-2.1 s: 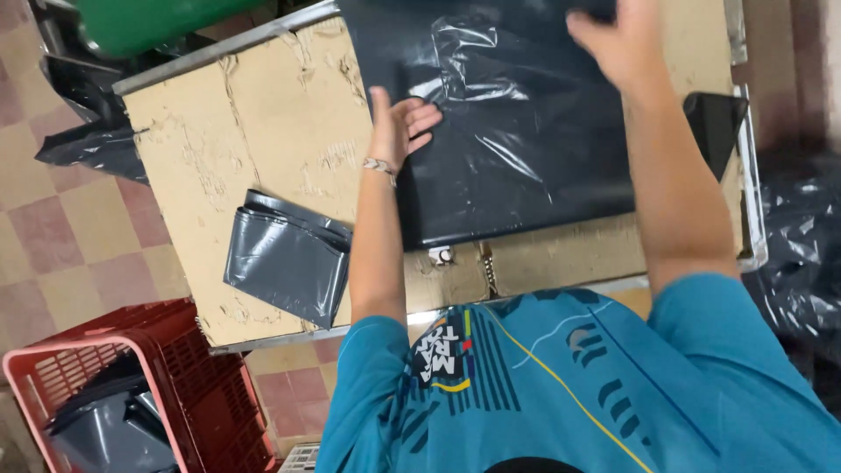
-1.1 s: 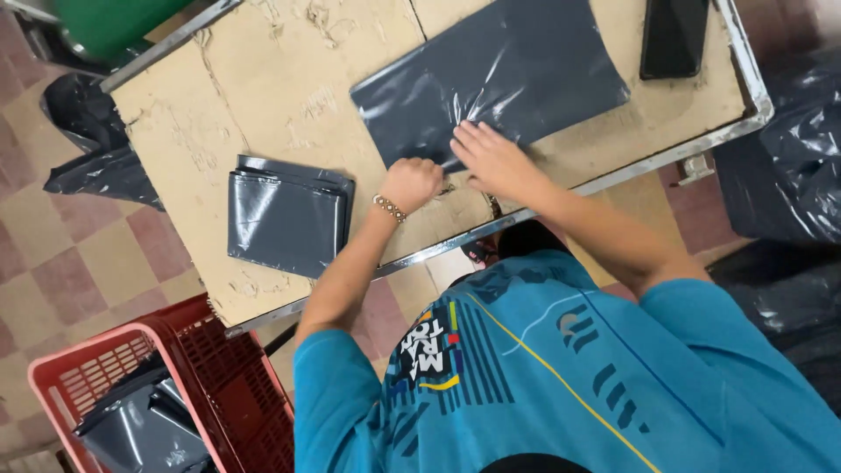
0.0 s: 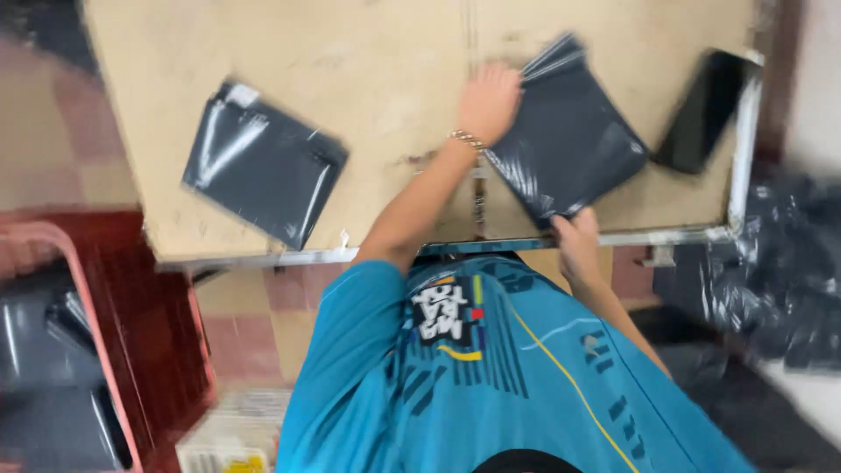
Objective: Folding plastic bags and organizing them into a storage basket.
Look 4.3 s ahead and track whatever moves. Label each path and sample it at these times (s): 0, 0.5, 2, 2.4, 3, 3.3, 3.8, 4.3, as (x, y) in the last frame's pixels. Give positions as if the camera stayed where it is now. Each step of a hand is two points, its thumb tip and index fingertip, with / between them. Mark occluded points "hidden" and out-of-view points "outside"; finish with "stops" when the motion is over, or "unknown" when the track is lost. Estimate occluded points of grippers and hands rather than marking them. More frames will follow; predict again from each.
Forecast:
black plastic bag: (565, 134) (506, 174) (138, 227) outside outside (16, 345) (3, 354) outside
left hand: (517, 92)/(509, 82) (387, 187)/(395, 180) (121, 215)/(85, 215) outside outside outside outside (23, 305)/(19, 297)
right hand: (553, 215)/(565, 209) (531, 170)/(546, 150) (223, 191)/(209, 163) (7, 372)/outside (36, 360)/outside (139, 372)/(105, 392) (116, 389)/(85, 383) (227, 272)/(216, 262)

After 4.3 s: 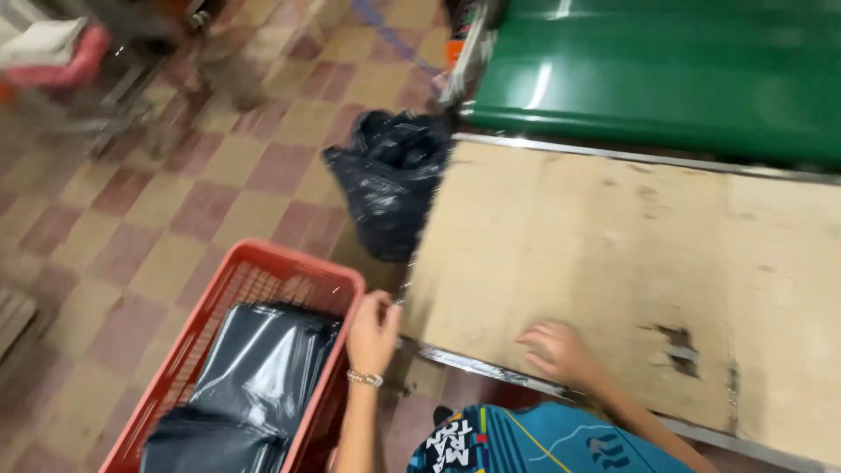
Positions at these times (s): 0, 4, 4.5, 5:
left hand: (394, 307)/(391, 302) (506, 361)/(481, 282) (552, 297)/(532, 270) (554, 261)/(540, 255)
right hand: (524, 353)/(515, 342) outside (710, 334)/(753, 315) (722, 326)/(747, 313)

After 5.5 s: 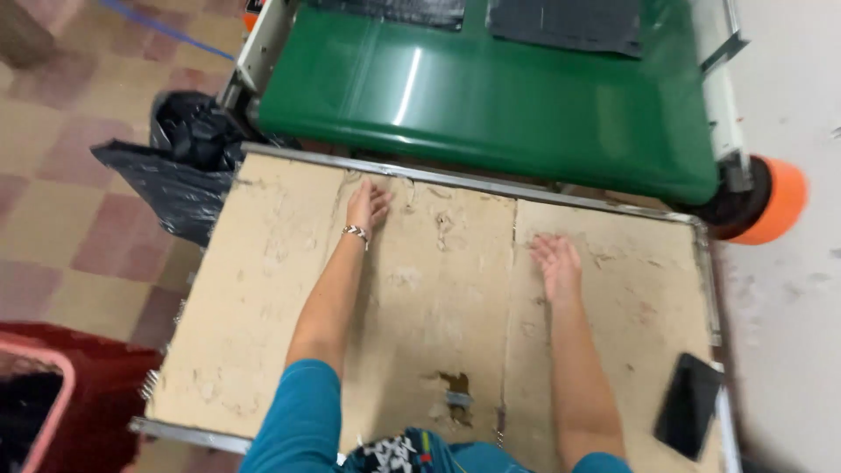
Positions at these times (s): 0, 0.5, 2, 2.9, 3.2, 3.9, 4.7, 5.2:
black plastic bag: (392, 11) (361, 103) (325, 306) (274, 286) (295, 324) (306, 333) (359, 272) (348, 275)
black plastic bag: (565, 24) (562, 118) (561, 322) stops
left hand: (368, 176)/(377, 184) (325, 156)/(347, 163) (236, 353)/(225, 352) (220, 389)/(225, 383) outside (168, 255)/(189, 243) (269, 239)/(240, 230) (276, 242)/(308, 262)
right hand: (561, 237)/(554, 232) (577, 186)/(553, 196) (399, 369)/(418, 358) (389, 397)/(363, 355) (464, 367)/(439, 352) (460, 303)/(460, 280) (416, 206)/(446, 195) (392, 206)/(418, 182)

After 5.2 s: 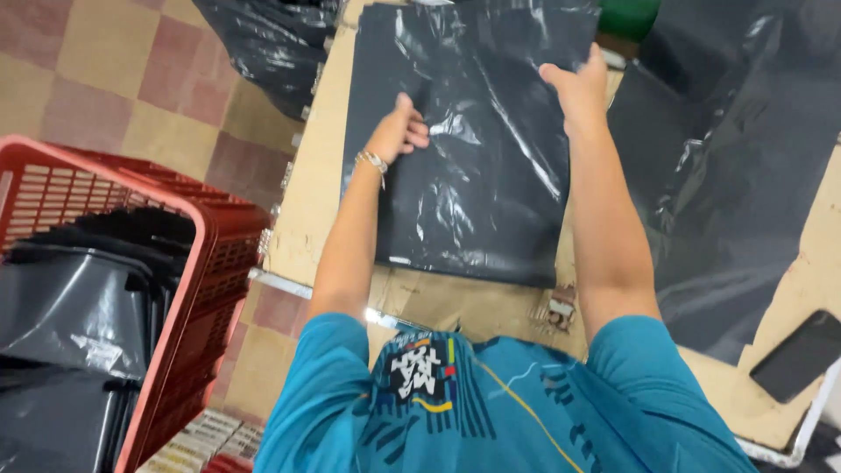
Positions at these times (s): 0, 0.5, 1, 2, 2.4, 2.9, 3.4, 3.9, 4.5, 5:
black plastic bag: (470, 145) (449, 213) (445, 214) (461, 236) (446, 250) (429, 246) stops
black plastic bag: (723, 171) (723, 171) (723, 171) (723, 171) (723, 171) (677, 236) (716, 259) (671, 288) (659, 305) (655, 301)
left hand: (403, 92)/(426, 121) (347, 137)/(356, 137) (424, 198)/(402, 150) (405, 221)/(396, 218) (409, 225)/(393, 205) (585, 173)/(554, 184) (628, 196)/(627, 178) (554, 243)/(541, 234) (578, 295)/(590, 299) (581, 319)/(578, 318)
right hand: (544, 67)/(579, 40) (557, 260)/(529, 247) (447, 205)/(472, 166) (496, 292)/(491, 294) (585, 337)/(585, 328) (762, 271)/(771, 270) (785, 247)/(789, 225) (745, 310)/(739, 295) (740, 329)/(759, 311) (729, 320)/(767, 308)

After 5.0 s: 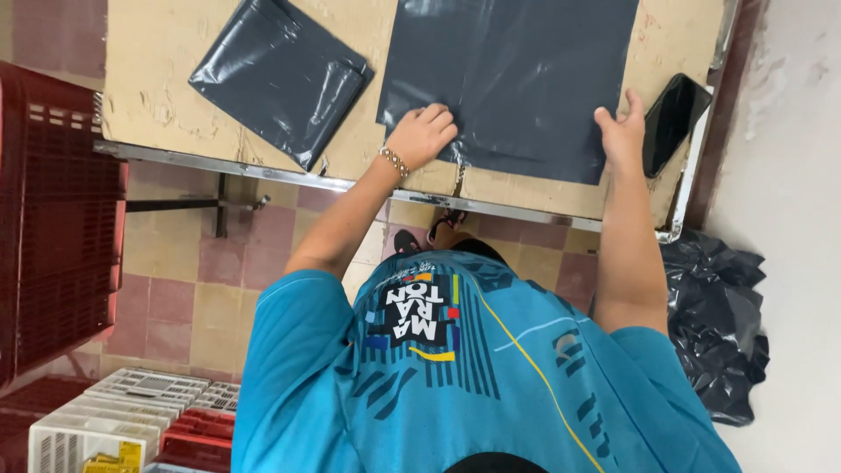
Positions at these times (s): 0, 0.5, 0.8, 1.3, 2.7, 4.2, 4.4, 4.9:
black plastic bag: (506, 81) outside outside (513, 104) outside (533, 36) (526, 37) (509, 55)
left hand: (451, 132)/(449, 132) (425, 96)/(424, 100) (407, 82)/(415, 80) (397, 218)/(404, 199) (414, 45)/(400, 47) outside (416, 48)/(399, 10) (383, 93)/(399, 78)
right hand: (599, 109)/(632, 88) (617, 29)/(624, 15) (640, 56)/(643, 35) unknown

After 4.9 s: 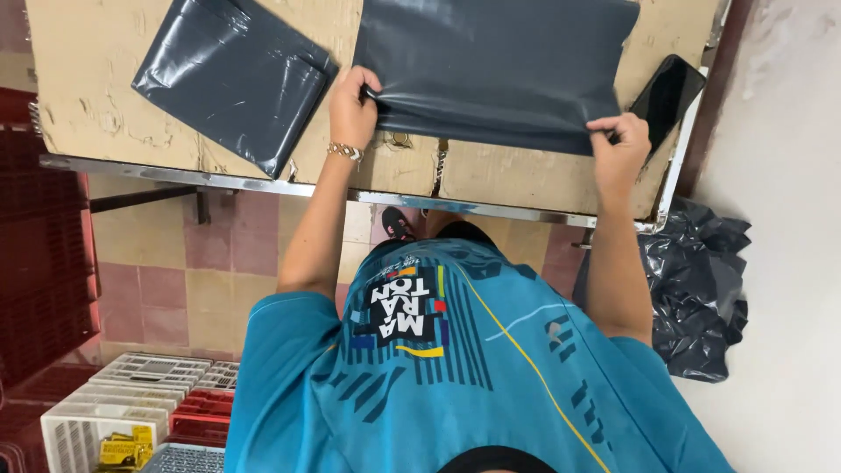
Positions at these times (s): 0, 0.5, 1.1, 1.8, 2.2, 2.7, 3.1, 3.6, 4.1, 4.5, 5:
black plastic bag: (234, 81) (234, 81) (234, 81) (234, 81) (234, 81) (234, 81) (234, 81) (234, 81) (234, 81) (250, 67) (262, 125)
black plastic bag: (493, 72) (496, 74) (487, 106) (462, 142) (455, 162) (481, 168) (530, 144) (550, 126) (511, 130) (385, 103) (255, 24)
left hand: (360, 106)/(376, 92) (396, 129)/(393, 132) (424, 201)/(423, 191) (432, 207)/(419, 202) (414, 227)/(421, 230) (435, 250)/(432, 244) (492, 67)/(483, 127) (509, 83)/(489, 59) (416, 138)/(415, 122) (199, 48)/(168, 29) (191, 8)/(177, 1)
right hand: (601, 132)/(590, 125) (509, 156)/(515, 122) (446, 214)/(461, 164) (579, 141)/(576, 147) (590, 183)/(587, 174) (469, 231)/(471, 212) (523, 215)/(516, 212) (554, 193)/(540, 185) (508, 133)/(508, 119) (414, 95)/(425, 75) (301, 54)/(321, 42)

